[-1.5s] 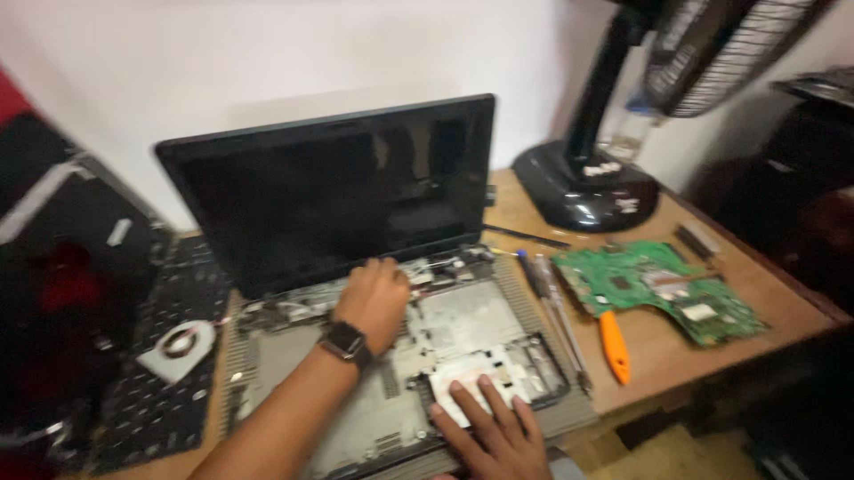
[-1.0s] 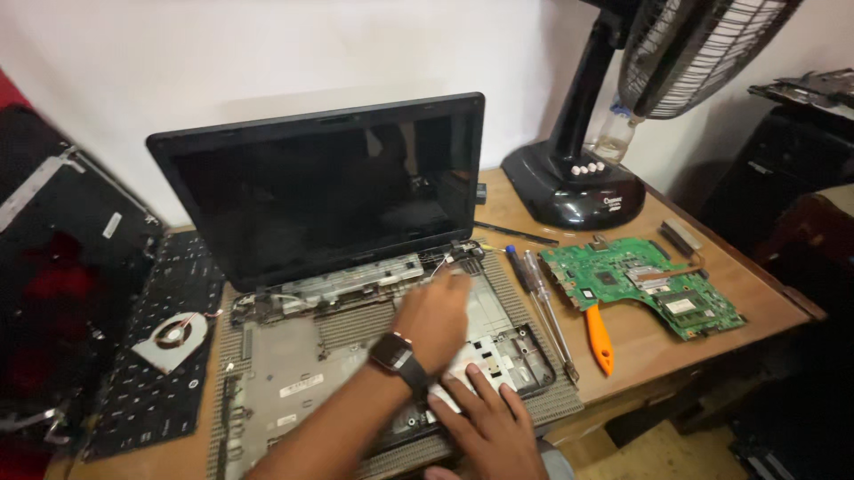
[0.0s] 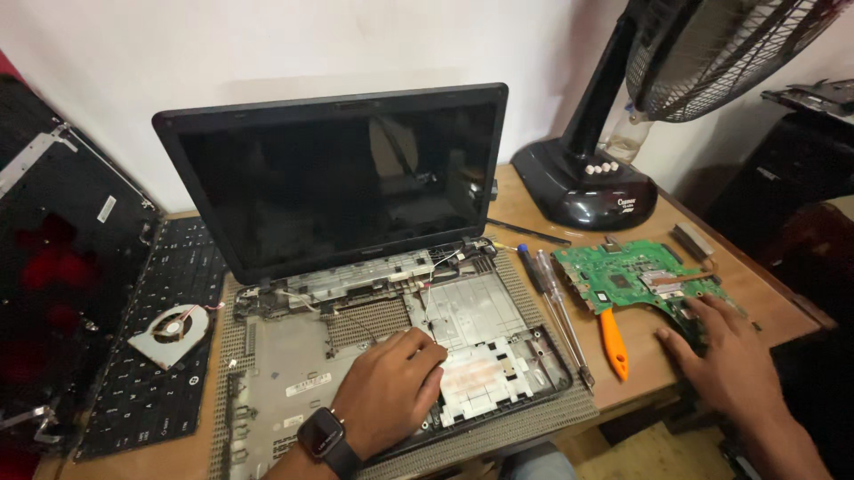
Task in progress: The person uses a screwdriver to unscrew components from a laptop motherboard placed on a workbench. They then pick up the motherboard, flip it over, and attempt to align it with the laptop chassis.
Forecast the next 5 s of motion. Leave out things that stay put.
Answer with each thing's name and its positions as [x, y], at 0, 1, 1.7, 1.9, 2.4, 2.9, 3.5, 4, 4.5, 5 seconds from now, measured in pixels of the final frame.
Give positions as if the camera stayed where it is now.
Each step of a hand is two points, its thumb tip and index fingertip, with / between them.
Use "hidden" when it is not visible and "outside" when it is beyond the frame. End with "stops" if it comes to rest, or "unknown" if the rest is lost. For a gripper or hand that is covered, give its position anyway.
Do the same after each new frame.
green laptop motherboard with heatsink: [647, 280] [635, 277] [643, 277] [648, 255] [626, 309] [416, 403] [355, 351] [405, 267] [458, 279] [480, 291]
left hand: [441, 380]/[442, 369] [458, 450]/[441, 366] [458, 450]/[438, 370] [458, 449]/[439, 371] [440, 424]/[425, 387] [358, 412]/[381, 388] [326, 418]/[328, 392] [397, 430]/[373, 374] [397, 446]/[374, 424] [325, 319]/[333, 312]
right hand: [664, 342]/[689, 308] [673, 328]/[682, 303] [682, 323]/[682, 292] [684, 332]/[697, 286] [691, 345]/[678, 311] [487, 411]/[450, 391] [497, 317]/[461, 314] [503, 247]/[482, 241] [522, 273]/[500, 264] [535, 294]/[512, 282]

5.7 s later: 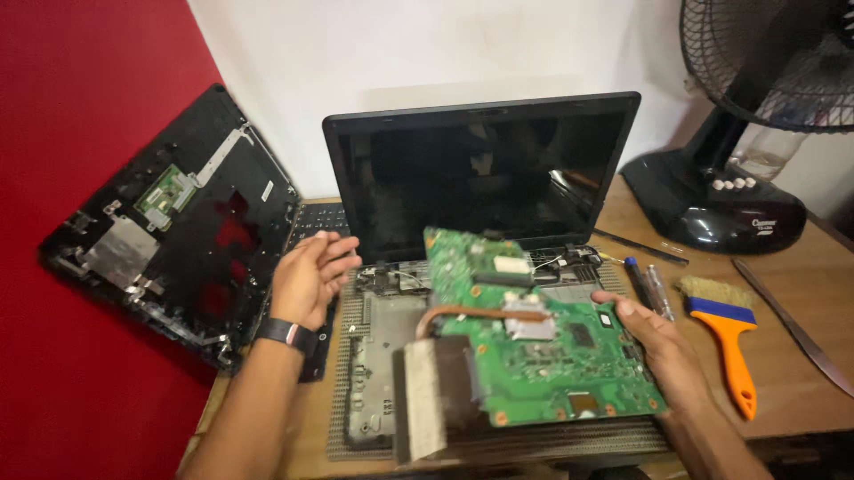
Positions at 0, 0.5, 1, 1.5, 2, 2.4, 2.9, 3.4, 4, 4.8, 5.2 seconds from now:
green laptop motherboard with heatsink: [536, 340] [514, 368] [514, 379] [511, 386] [510, 380] [511, 373] [513, 357] [499, 363] [215, 337] [337, 374] [382, 381]
laptop display cable with connector: [407, 275] [407, 275] [404, 274] [375, 231] [354, 246] [408, 271] stops
left hand: [327, 241]/[336, 245] [387, 289]/[386, 263] [390, 281]/[397, 274] [375, 253]/[379, 270] [379, 244]/[375, 260] [346, 245]/[348, 260] [431, 320]/[403, 311] [415, 314]/[393, 296] [371, 266]/[393, 304] [435, 350]/[450, 354] [509, 328]/[520, 331]
right hand: [619, 312]/[594, 302] [595, 318]/[571, 315] [585, 323]/[562, 322] [583, 324]/[561, 323] [586, 322]/[563, 320] [593, 320]/[571, 317] [641, 302]/[583, 301] [680, 304]/[592, 315] [665, 300]/[586, 325] [630, 306]/[597, 318] [637, 304]/[602, 307]

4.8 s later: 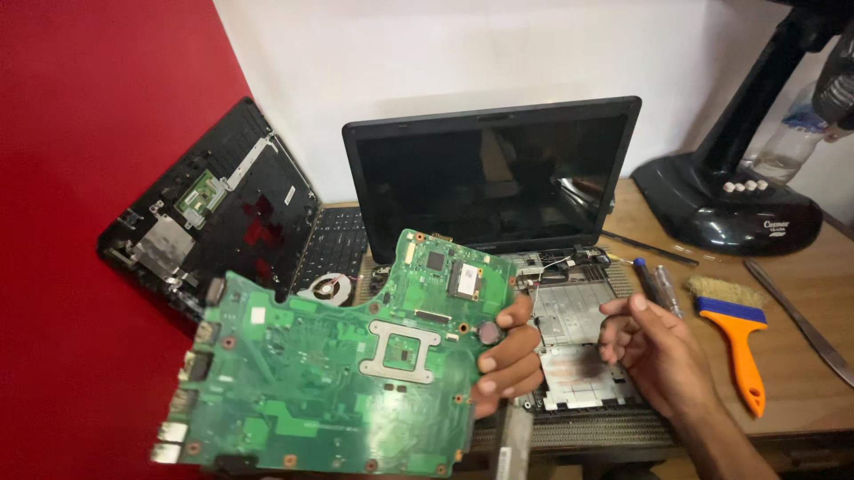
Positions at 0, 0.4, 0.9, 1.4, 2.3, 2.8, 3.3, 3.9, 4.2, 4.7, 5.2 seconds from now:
green laptop motherboard with heatsink: [354, 363] [395, 371] [447, 370] [473, 382] [528, 321] [517, 324] [507, 342] [502, 345] [508, 363] [551, 288] [494, 334]
laptop display cable with connector: [421, 272] [421, 272] [421, 272] [421, 272] [421, 272] [428, 275] [433, 277] [396, 274] [437, 283] [421, 237] [364, 256]
left hand: [445, 343]/[458, 346] [515, 324]/[525, 326] [526, 334]/[551, 322] [559, 425]/[569, 398] [495, 389]/[478, 336] [389, 326]/[400, 296] [403, 303]/[419, 279] [402, 298]/[396, 246] [436, 292]/[418, 261] [418, 253]/[420, 256] [381, 262]/[386, 268]
right hand: [636, 307]/[604, 319] [643, 305]/[609, 308] [617, 327]/[586, 303] [574, 346]/[568, 355] [634, 327]/[632, 338] [618, 328]/[617, 339] [601, 333]/[602, 345] [590, 331]/[591, 345] [597, 340]/[596, 346] [636, 315]/[637, 331] [582, 320]/[586, 329]

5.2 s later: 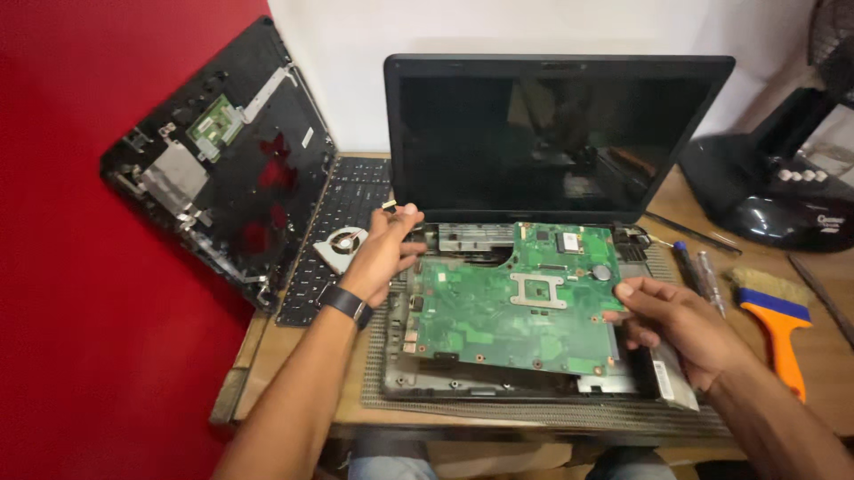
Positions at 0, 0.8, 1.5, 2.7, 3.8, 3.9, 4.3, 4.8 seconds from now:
green laptop motherboard with heatsink: [520, 304] [494, 307] [492, 309] [549, 385] [555, 301] [558, 303] [563, 322] [587, 330]
laptop display cable with connector: [392, 208] [386, 222] [386, 225] [453, 233] stops
left hand: [412, 216]/[413, 223] [395, 219]/[409, 222] [393, 222]/[408, 229] [510, 317]/[520, 276] [456, 283]/[448, 247] [470, 307]/[443, 260] [499, 376]/[457, 319] [493, 377]/[487, 347]
right hand: [620, 297]/[622, 307] [581, 289]/[584, 296] [584, 284]/[577, 299] [598, 320]/[612, 339] [709, 268]/[630, 294] [715, 270]/[629, 294] [632, 303]/[619, 295] [600, 272]/[614, 306]

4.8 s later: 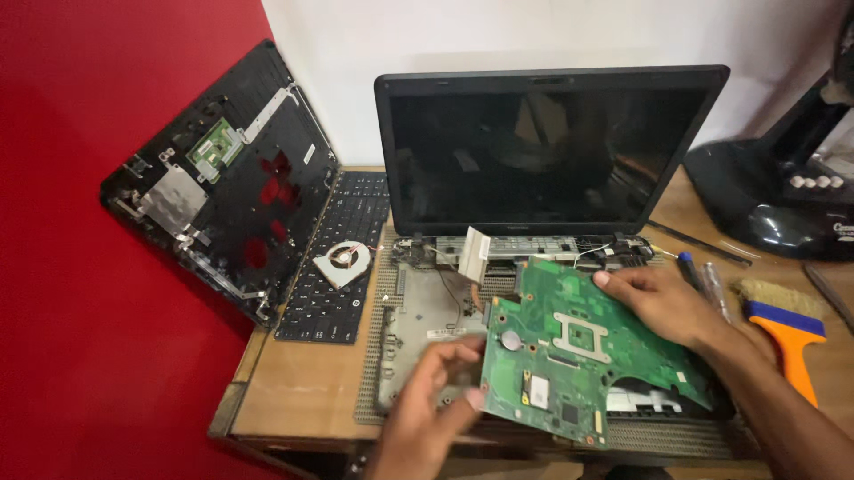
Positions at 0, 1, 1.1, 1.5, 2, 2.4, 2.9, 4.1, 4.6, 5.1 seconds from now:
green laptop motherboard with heatsink: [587, 344] [537, 354] [531, 352] [507, 338] [502, 337] [498, 335] [497, 333] [501, 325] stops
laptop display cable with connector: [438, 252] [409, 218] [406, 218] [400, 216] [394, 214] [381, 209] [383, 207] [397, 218] [391, 218] [388, 215]
left hand: [479, 396]/[477, 363] [433, 230]/[442, 250] [428, 230]/[441, 248] [422, 230]/[438, 245] [420, 226]/[430, 233] [412, 222]/[421, 234] [408, 224]/[422, 230] [420, 234]/[432, 247] [420, 229]/[430, 250] [414, 228]/[427, 246]
right hand: [599, 284]/[615, 319] [538, 289]/[557, 310] [532, 288]/[554, 307] [518, 277]/[540, 298] [513, 273]/[534, 294] [510, 273]/[533, 295] [520, 276]/[526, 279] [548, 353]/[509, 264] [530, 363]/[500, 264] [530, 364]/[501, 264]

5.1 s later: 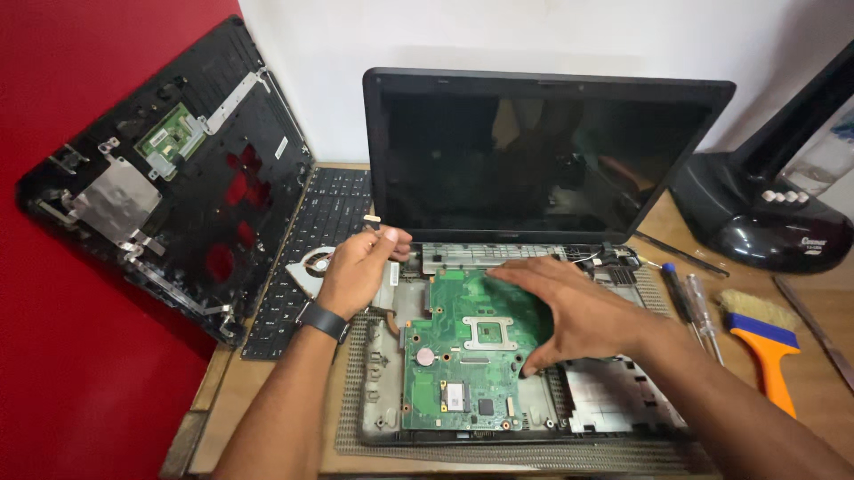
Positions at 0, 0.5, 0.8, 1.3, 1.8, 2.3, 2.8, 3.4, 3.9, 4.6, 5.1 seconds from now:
green laptop motherboard with heatsink: [491, 343] [490, 343] [493, 342] [494, 343] [497, 338] [498, 342] [504, 341] [513, 334] [571, 356] [599, 332] [614, 353]
laptop display cable with connector: [374, 225] [367, 222] [365, 222] [367, 222] [366, 221] [372, 227] [377, 240] [372, 226] [378, 223] [400, 250] [417, 278]
left hand: [399, 238]/[412, 257] [383, 233]/[407, 242] [384, 232]/[408, 241] [385, 233]/[409, 243] [386, 233]/[409, 243] [389, 234]/[408, 249] [393, 239]/[409, 243] [388, 235]/[405, 241] [388, 236]/[404, 244] [408, 256]/[407, 264] [420, 298]/[417, 272]
right hand: [525, 388]/[493, 279] [526, 389]/[494, 282] [528, 385]/[495, 282] [526, 387]/[494, 281] [530, 377]/[494, 280] [535, 376]/[500, 294] [549, 388]/[515, 290] [551, 377]/[527, 281] [624, 414]/[593, 304] [631, 399]/[661, 303] [642, 430]/[688, 331]

